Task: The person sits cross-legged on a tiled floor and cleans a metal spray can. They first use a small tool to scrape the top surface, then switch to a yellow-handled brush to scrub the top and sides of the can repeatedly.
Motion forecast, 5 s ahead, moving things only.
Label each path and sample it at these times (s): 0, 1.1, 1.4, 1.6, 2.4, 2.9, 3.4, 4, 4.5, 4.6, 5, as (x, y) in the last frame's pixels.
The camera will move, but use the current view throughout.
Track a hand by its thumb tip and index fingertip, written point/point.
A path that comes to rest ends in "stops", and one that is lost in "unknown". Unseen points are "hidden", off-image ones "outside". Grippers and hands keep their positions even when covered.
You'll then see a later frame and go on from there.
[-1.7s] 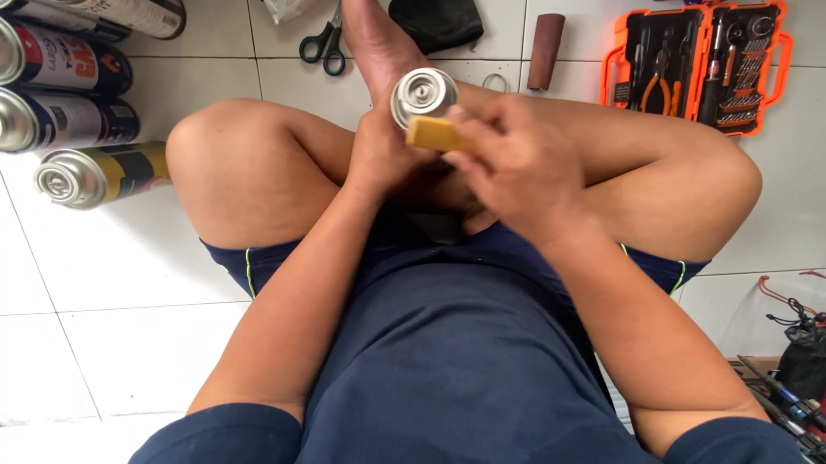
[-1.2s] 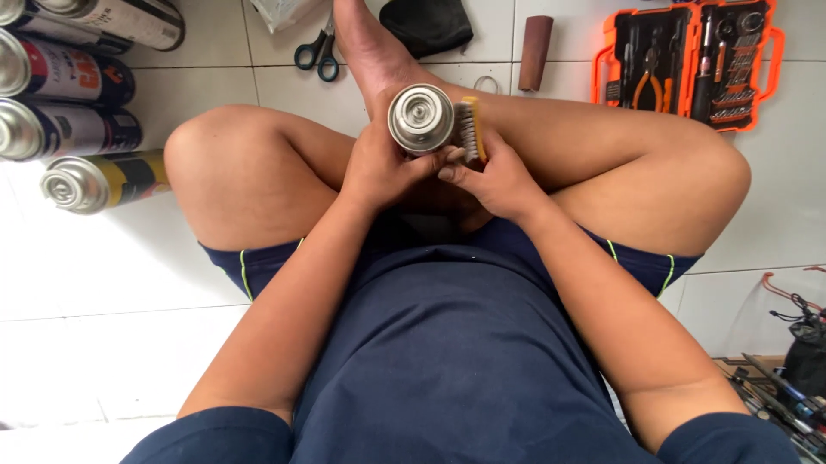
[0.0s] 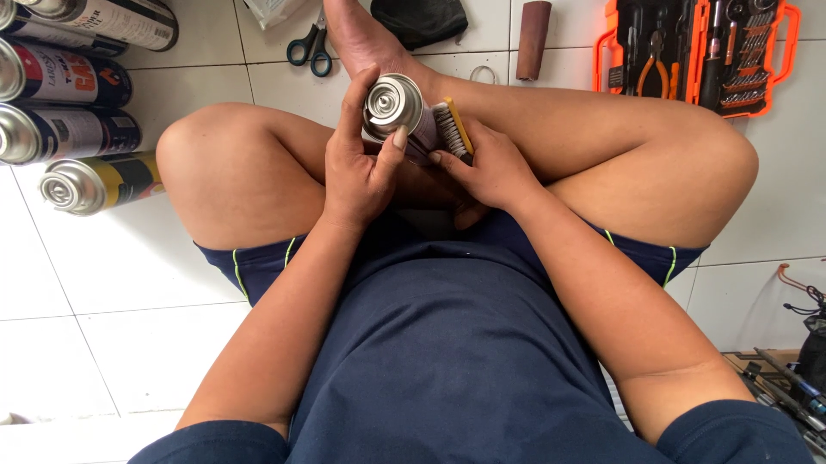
white and lavender spray can: (407, 119) (397, 114) (397, 112) (395, 111) (394, 111) (395, 110) stops
left hand: (399, 130)/(372, 72) (383, 113)/(355, 59) (381, 110)/(358, 63) (380, 108)/(357, 62) (379, 107)/(356, 61) (377, 104)/(355, 60) stops

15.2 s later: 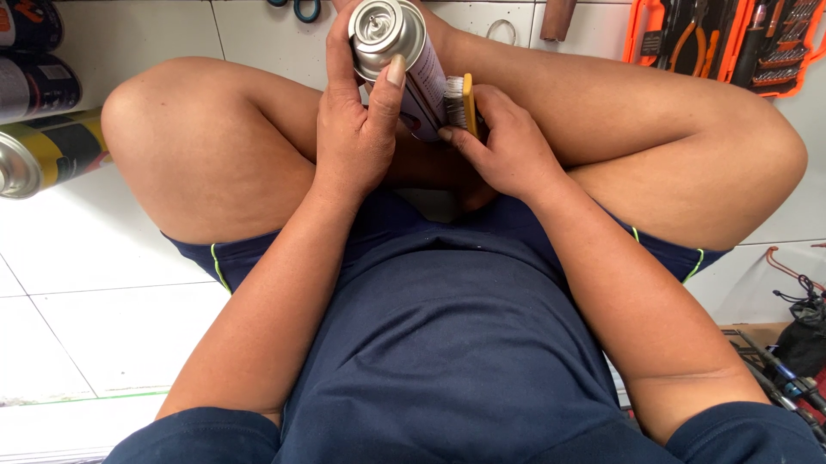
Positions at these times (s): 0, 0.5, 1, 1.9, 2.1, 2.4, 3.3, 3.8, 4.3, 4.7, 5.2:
white and lavender spray can: (409, 71) (408, 72) (410, 73) (414, 79) (413, 80) (414, 76) (376, 46) (383, 56) (464, 127) (517, 8) hidden
yellow and red wire brush: (463, 106) (468, 101) (467, 101) (465, 106) (462, 113) (465, 109) (504, 94) (480, 9) outside stops
left hand: (393, 64)/(361, 5) (390, 65)/(362, 6) (394, 66)/(365, 7) (406, 77)/(379, 15) (407, 78)/(377, 15) (408, 76)/(382, 13) (323, 32)/(290, 5) (290, 14)/(351, 16) (458, 114)/(438, 25) outside outside/(433, 13)
right hand: (447, 129)/(457, 107) (450, 115)/(461, 106) (462, 106)/(468, 120) (446, 123)/(475, 127) (441, 133)/(469, 129) (447, 128)/(472, 128) (488, 89)/(490, 104) (514, 25)/outside (448, 144)/(465, 19) (528, 7)/outside unknown

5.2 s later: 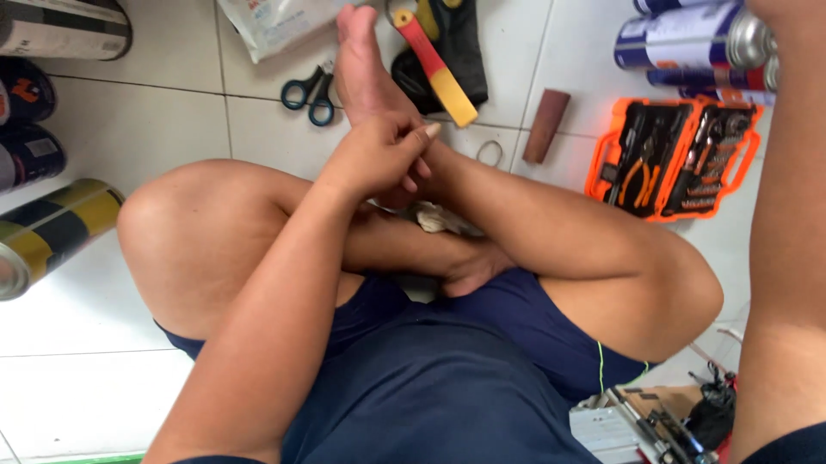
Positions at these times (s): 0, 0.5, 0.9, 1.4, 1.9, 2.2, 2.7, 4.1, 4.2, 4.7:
yellow and red wire brush: (434, 67) (434, 67) (434, 67) (434, 67) (434, 67) (434, 67) (434, 67) (523, 299) (521, 295) (452, 255)
red and navy gas can: (22, 93) (22, 93) (22, 93) (22, 93) (22, 93) outside (331, 177) (437, 234) (439, 230) (442, 237)
reddish-brown sandpaper roll: (546, 125) (546, 125) (546, 125) (524, 151) (513, 152) (539, 155) hidden (529, 155) stops
left hand: (435, 133)/(436, 148) (423, 136)/(431, 151) (429, 127)/(416, 154) (222, 60)/(215, 70) outside outside (351, 252)/(279, 197) (460, 287)/(457, 236) (454, 284)/(455, 228) (448, 287)/(449, 216)

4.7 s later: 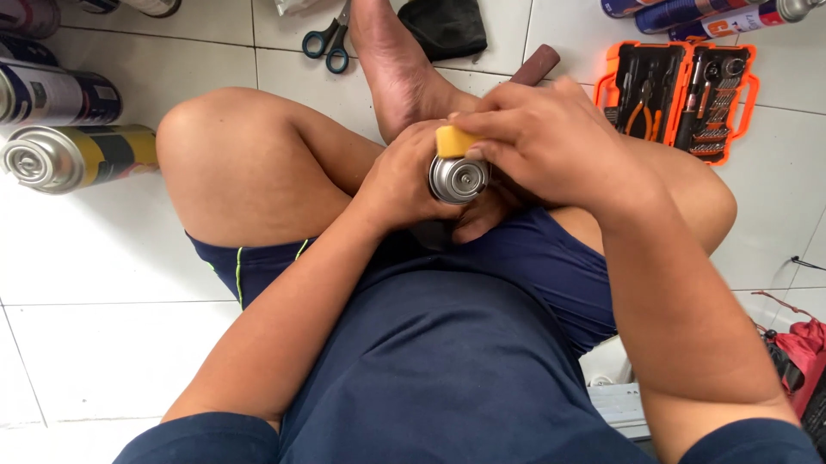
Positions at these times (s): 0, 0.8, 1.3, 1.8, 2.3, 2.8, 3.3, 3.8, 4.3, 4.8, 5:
yellow and red wire brush: (465, 139) (496, 171) (500, 181) (464, 184) (453, 195) (465, 200) (573, 128) (529, 122) (464, 140) (458, 153) (454, 147)
red and navy gas can: (457, 179) (443, 154) (446, 144) (447, 140) (466, 155) (471, 158) (462, 161) (460, 166) (458, 180) stops
left hand: (464, 205)/(461, 128) (468, 187)/(453, 107) (457, 182)/(449, 108) (464, 162)/(447, 105) (467, 165)/(465, 124) (469, 175)/(469, 128) (479, 195)/(466, 124) (480, 197)/(470, 131) (458, 207)/(461, 134) stops
right hand: (474, 146)/(452, 123) (482, 181)/(503, 158) (502, 191)/(495, 153) (475, 200)/(465, 156) (447, 207)/(464, 186) (455, 208)/(473, 178) (559, 113)/(556, 90) (539, 114)/(515, 98) (448, 119)/(481, 106) (428, 137)/(468, 114) (432, 131)/(467, 115)

